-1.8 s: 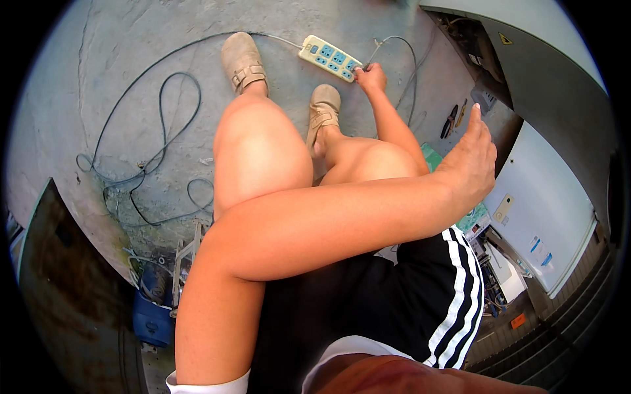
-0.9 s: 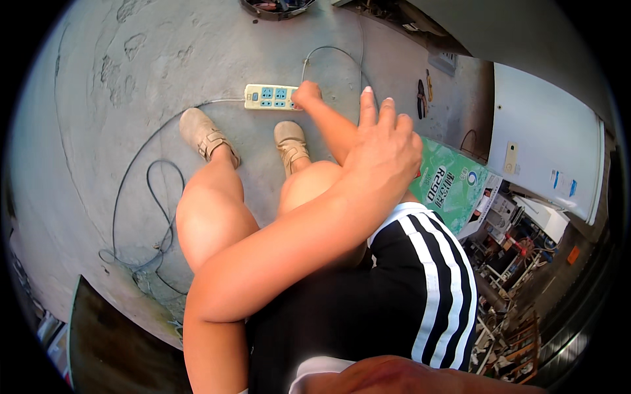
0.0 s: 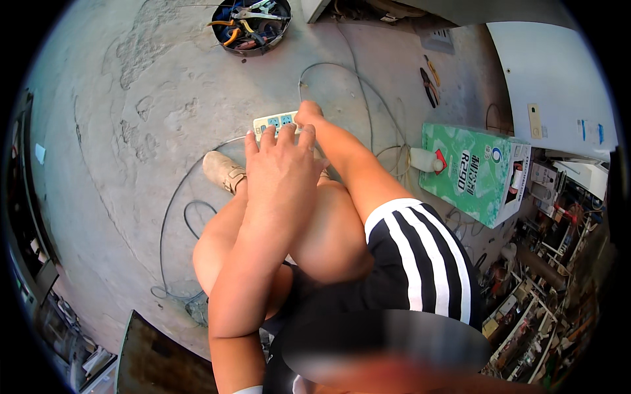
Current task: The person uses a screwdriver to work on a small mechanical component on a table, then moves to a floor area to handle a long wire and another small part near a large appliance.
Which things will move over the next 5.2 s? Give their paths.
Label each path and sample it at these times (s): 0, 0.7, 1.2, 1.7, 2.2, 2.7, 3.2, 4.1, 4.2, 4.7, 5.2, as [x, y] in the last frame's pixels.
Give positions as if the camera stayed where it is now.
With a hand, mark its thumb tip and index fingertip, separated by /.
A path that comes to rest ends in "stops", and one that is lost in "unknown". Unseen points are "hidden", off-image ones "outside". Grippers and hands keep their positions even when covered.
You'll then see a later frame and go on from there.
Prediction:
gray power plug with cord: [302, 113] [263, 109] stops
left hand: [315, 158]/[305, 125] [286, 108]/[267, 80] [138, 141]/[133, 127] [239, 279]/[235, 283] [219, 278]/[216, 270] [170, 260]/[160, 254] [270, 213]/[243, 182] [326, 164]/[319, 138] [318, 162]/[309, 137] [313, 148]/[308, 126] [312, 150]/[307, 127]
right hand: [300, 121]/[301, 119] [361, 165]/[367, 169] [403, 181]/[402, 183] [391, 181]/[390, 184] [384, 171]/[383, 172] [391, 187]/[390, 192] [370, 172]/[371, 178] [355, 26]/[371, 30] [363, 15]/[382, 18] [361, 17]/[392, 20] [372, 10]/[384, 8]

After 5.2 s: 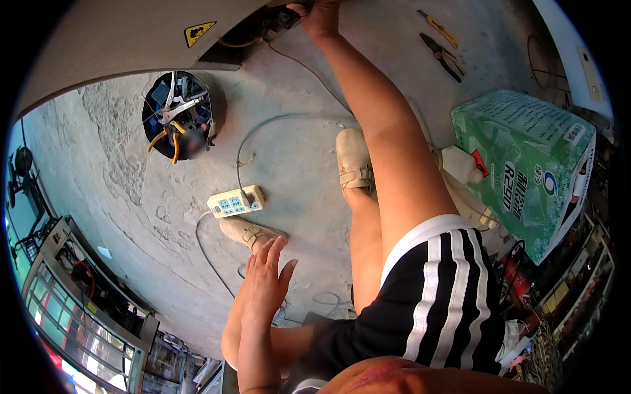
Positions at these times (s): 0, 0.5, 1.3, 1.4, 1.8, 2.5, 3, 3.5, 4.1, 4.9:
right hand: outside outside [292, 2]/outside [294, 2]/outside outside [293, 4]/outside outside outside outside outside

